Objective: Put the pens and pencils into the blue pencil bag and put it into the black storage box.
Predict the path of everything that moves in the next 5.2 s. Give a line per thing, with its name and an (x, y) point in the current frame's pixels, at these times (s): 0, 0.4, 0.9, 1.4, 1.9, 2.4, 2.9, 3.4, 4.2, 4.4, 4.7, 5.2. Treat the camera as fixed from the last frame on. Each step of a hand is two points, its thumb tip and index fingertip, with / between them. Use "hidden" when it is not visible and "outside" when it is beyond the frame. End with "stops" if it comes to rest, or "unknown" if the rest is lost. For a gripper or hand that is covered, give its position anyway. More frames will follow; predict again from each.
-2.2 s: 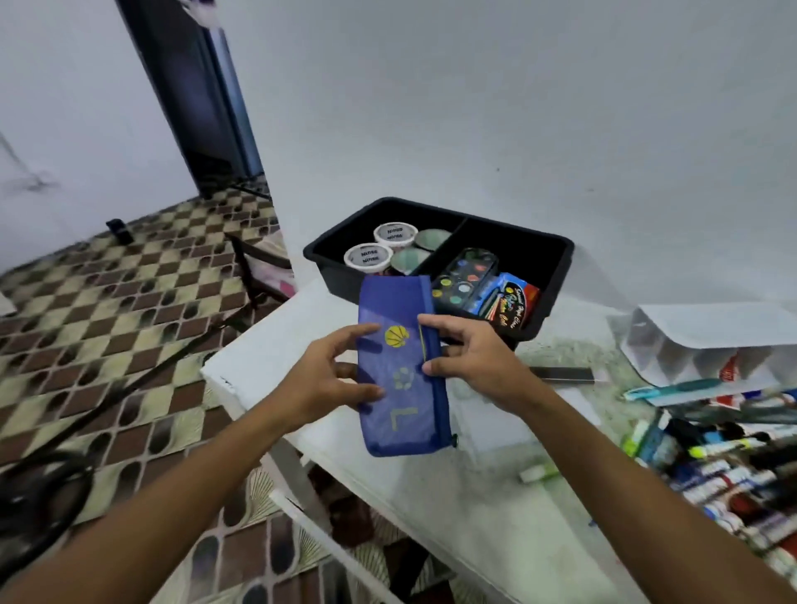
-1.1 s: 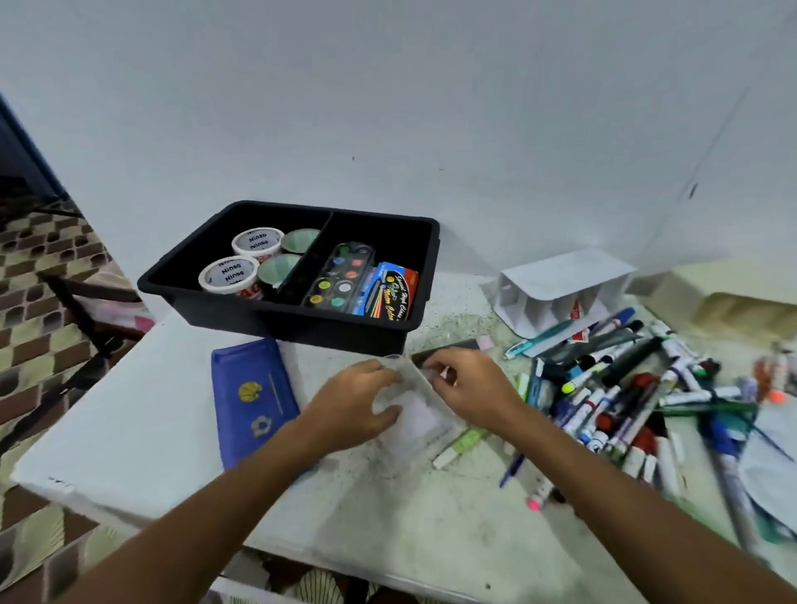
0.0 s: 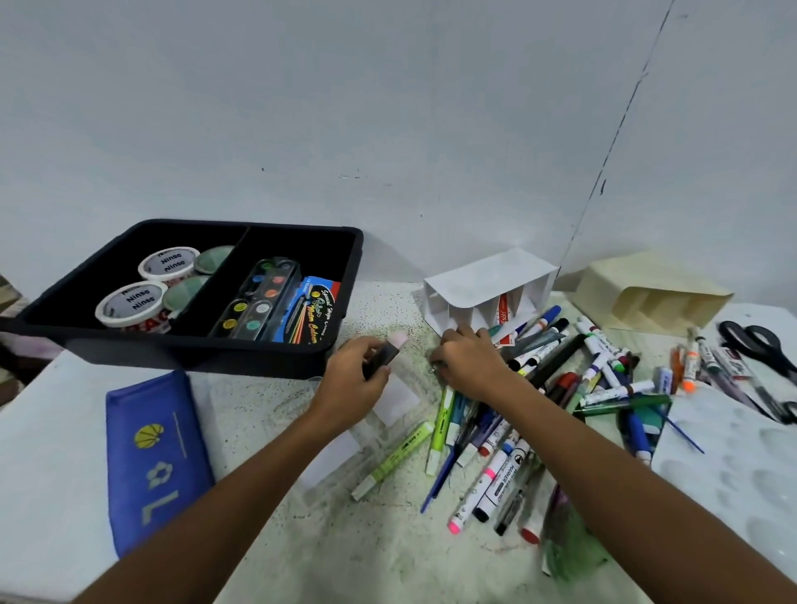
dark slim pencil lead case: (382, 355) (393, 358) (411, 387) (403, 390) (458, 389) hidden hidden hidden hidden hidden hidden hidden
teal pen: (459, 346) (455, 346) (425, 381) (417, 380) (474, 375) (441, 343) (430, 333) (458, 337) hidden hidden hidden hidden
plain white ruler strip: (473, 350) (473, 350) (473, 350) (478, 354) (525, 363) (470, 384) (446, 368) (477, 374) (521, 355) (578, 358) (608, 369) (605, 331)
red and white ruler: (504, 311) (504, 311) (504, 311) (504, 311) (504, 311) (504, 311) (508, 326) (541, 366) (508, 398) (538, 406) (558, 390) (539, 362)
left hand: (385, 366)/(385, 347) (400, 336)/(415, 334) (439, 368)/(442, 359) (430, 367)/(433, 360) (472, 350)/(494, 353) (470, 369)/(461, 356) (453, 357)/(447, 347) (478, 357)/(484, 358) (534, 377)/(501, 325) (576, 383)/(492, 311) (594, 383)/(497, 322) (469, 349)/(502, 354)
right hand: (436, 361)/(430, 351) (467, 302)/(467, 300) (485, 336)/(482, 324) (486, 354)/(469, 339) (492, 350)/(499, 341) (511, 334)/(510, 324) (500, 349)/(509, 346) (543, 374)/(542, 363) (526, 341)/(520, 341) (540, 350)/(536, 363) (566, 331)/(559, 344) (534, 322)/(536, 329)

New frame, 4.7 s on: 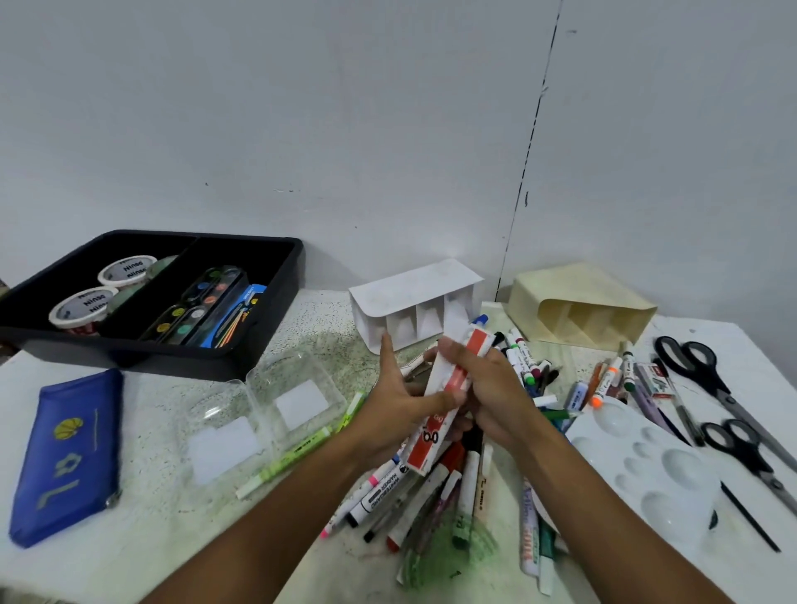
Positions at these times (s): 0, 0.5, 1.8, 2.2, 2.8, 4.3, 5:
blue pencil bag: (68, 451) (68, 451) (89, 450) (78, 436) (124, 458) (168, 424) (123, 424)
plain white ruler strip: (437, 380) (415, 340) hidden hidden hidden hidden hidden
red and white ruler: (446, 401) (419, 373) (128, 462) (115, 456) outside hidden hidden
left hand: (460, 395)/(392, 332) (350, 357)/(392, 363) (33, 497)/(43, 459) (0, 491)/(22, 453) (9, 515)/(29, 432) (31, 486)/(54, 436) (292, 483)/(313, 448)
right hand: (439, 342)/(433, 355) (403, 333)/(398, 339) (90, 436)/(101, 437) (75, 428)/(86, 428) outside (137, 449)/(123, 433) (353, 458)/(363, 435)

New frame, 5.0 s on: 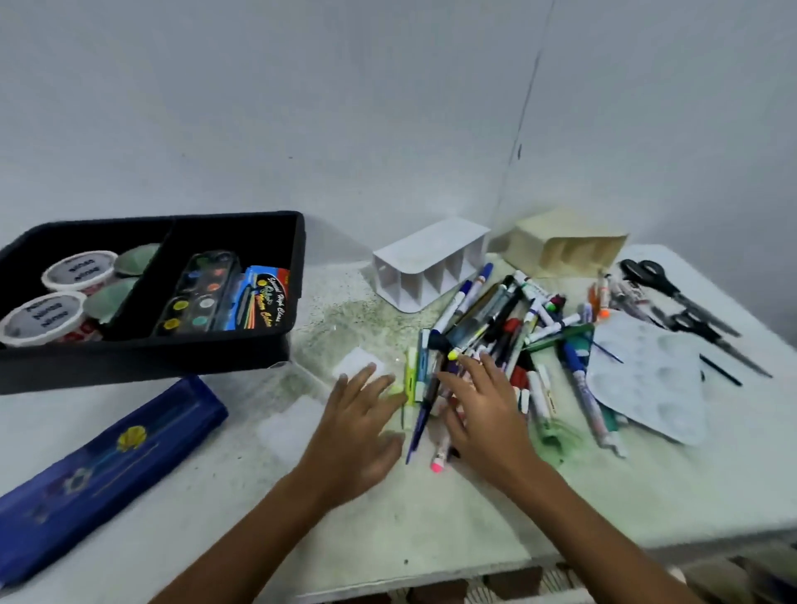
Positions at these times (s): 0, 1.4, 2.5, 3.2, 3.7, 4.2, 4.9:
green transparent protractor: (557, 440) (556, 373) (513, 334) (659, 345) (638, 334) (613, 323) (578, 322)
drawing compass with blue top: hidden hidden (513, 349) (667, 359) (645, 344) (610, 339) (588, 339)
green pen: (560, 336) (560, 336) (560, 336) (575, 327) (566, 323) (607, 312) (582, 305)
left hand: (399, 433)/(402, 400) (456, 368)/(442, 363) (511, 366)/(505, 359) (561, 360)/(560, 350) (559, 337)/(555, 326) (601, 330)/(600, 322) (581, 337)/(588, 328)
right hand: (446, 398)/(441, 379) (548, 377)/(546, 372) (507, 327)/(494, 323) (651, 338)/(643, 328) (630, 325)/(613, 317) (615, 304)/(586, 304) (567, 309)/(556, 306)

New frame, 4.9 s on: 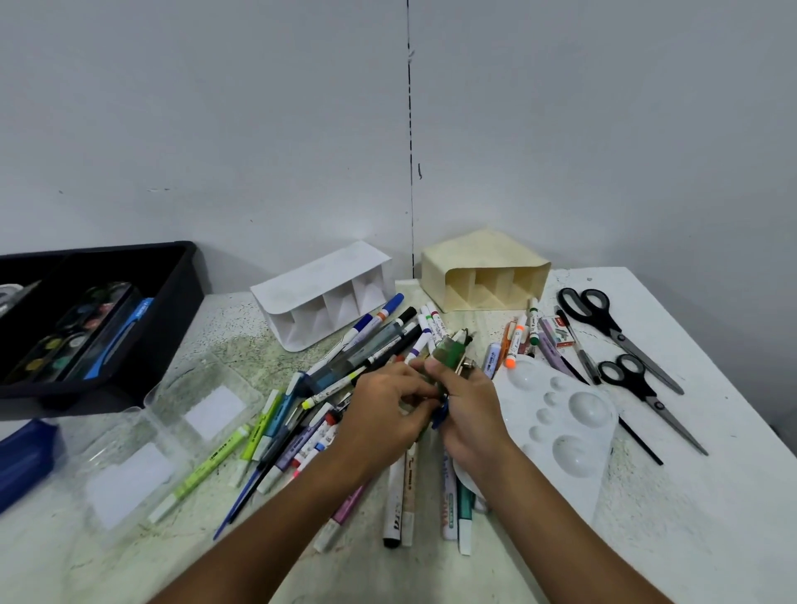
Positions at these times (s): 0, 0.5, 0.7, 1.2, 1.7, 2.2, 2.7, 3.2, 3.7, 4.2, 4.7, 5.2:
blue pencil bag: (22, 461) (22, 461) (22, 461) (22, 461) (22, 461) (22, 461) (22, 461) outside outside (13, 495) (1, 506) (13, 498)
green transparent protractor: (432, 380) (403, 379) (389, 379) (392, 382) (326, 401) (249, 423) (158, 449) outside hidden hidden hidden hidden
drawing compass with blue top: (448, 399) (437, 381) (418, 386) (423, 386) (400, 391) hidden hidden hidden hidden hidden hidden hidden
green pen: (451, 355) (419, 385) (403, 388) (406, 391) (409, 373) (390, 378) (192, 434) outside outside outside outside outside
gray transparent ruler: (351, 357) (351, 357) (351, 357) (356, 338) (384, 364) (367, 386) (191, 402) outside outside outside hidden hidden
left hand: (434, 398)/(442, 387) (339, 390)/(334, 364) (333, 388)/(328, 369) (348, 350)/(346, 347) (378, 380)/(373, 357) (313, 361)/(332, 362) (82, 404)/(156, 391) outside outside outside outside outside
right hand: (425, 362)/(419, 356) (414, 357)/(405, 354) (399, 361)/(394, 358) (399, 362)/(395, 354) (407, 349)/(386, 349) (367, 359)/(364, 352) (172, 402)/(164, 396) outside outside outside outside outside

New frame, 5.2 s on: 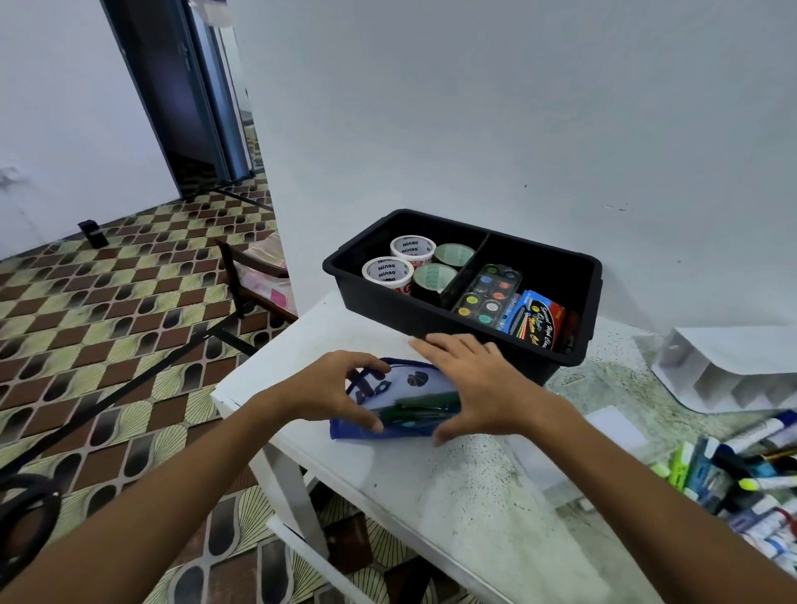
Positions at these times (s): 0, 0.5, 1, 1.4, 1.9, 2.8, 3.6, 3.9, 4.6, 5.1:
blue pencil bag: (398, 401) (399, 387) (382, 386) stops
left hand: (384, 423)/(389, 370) (370, 412)/(381, 404) (529, 471)/(523, 466) (691, 530)/(698, 482) (689, 507)/(693, 483) outside outside outside outside outside/(746, 437)
right hand: (425, 432)/(413, 339) (443, 410)/(434, 396) (575, 444)/(544, 429) (743, 549)/(749, 525) outside outside outside outside outside outside

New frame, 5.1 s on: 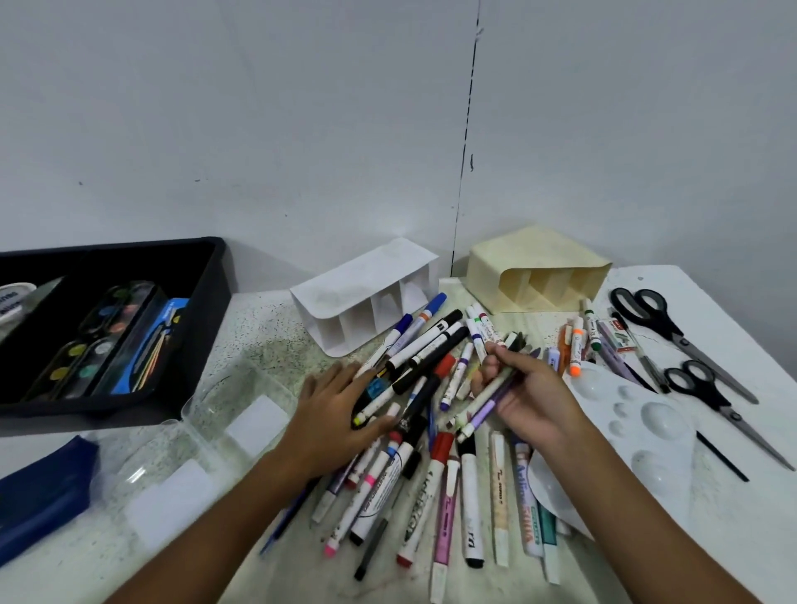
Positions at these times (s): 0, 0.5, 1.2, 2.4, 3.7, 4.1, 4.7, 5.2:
purple pen: (489, 405) (449, 423) (416, 418) (412, 414) (417, 434) (428, 372) (341, 401) (14, 483)
pale green pen: (486, 392) (439, 415) (409, 409) (408, 406) (410, 425) (421, 367) (332, 403) hidden
yellow and black pencil: hidden hidden hidden (433, 366) (448, 365) (424, 349) (333, 379) outside
left hand: (393, 416)/(374, 362) (361, 391)/(362, 390) (407, 387)/(414, 344) (388, 406)/(382, 418) (358, 352)/(391, 366) (327, 354)/(379, 359) (209, 402)/(288, 396) outside
right hand: (489, 350)/(480, 347) (430, 370)/(411, 368) (404, 356)/(387, 361) (413, 342)/(404, 353) (406, 362)/(421, 361) (380, 332)/(394, 340) (295, 353)/(305, 392) outside

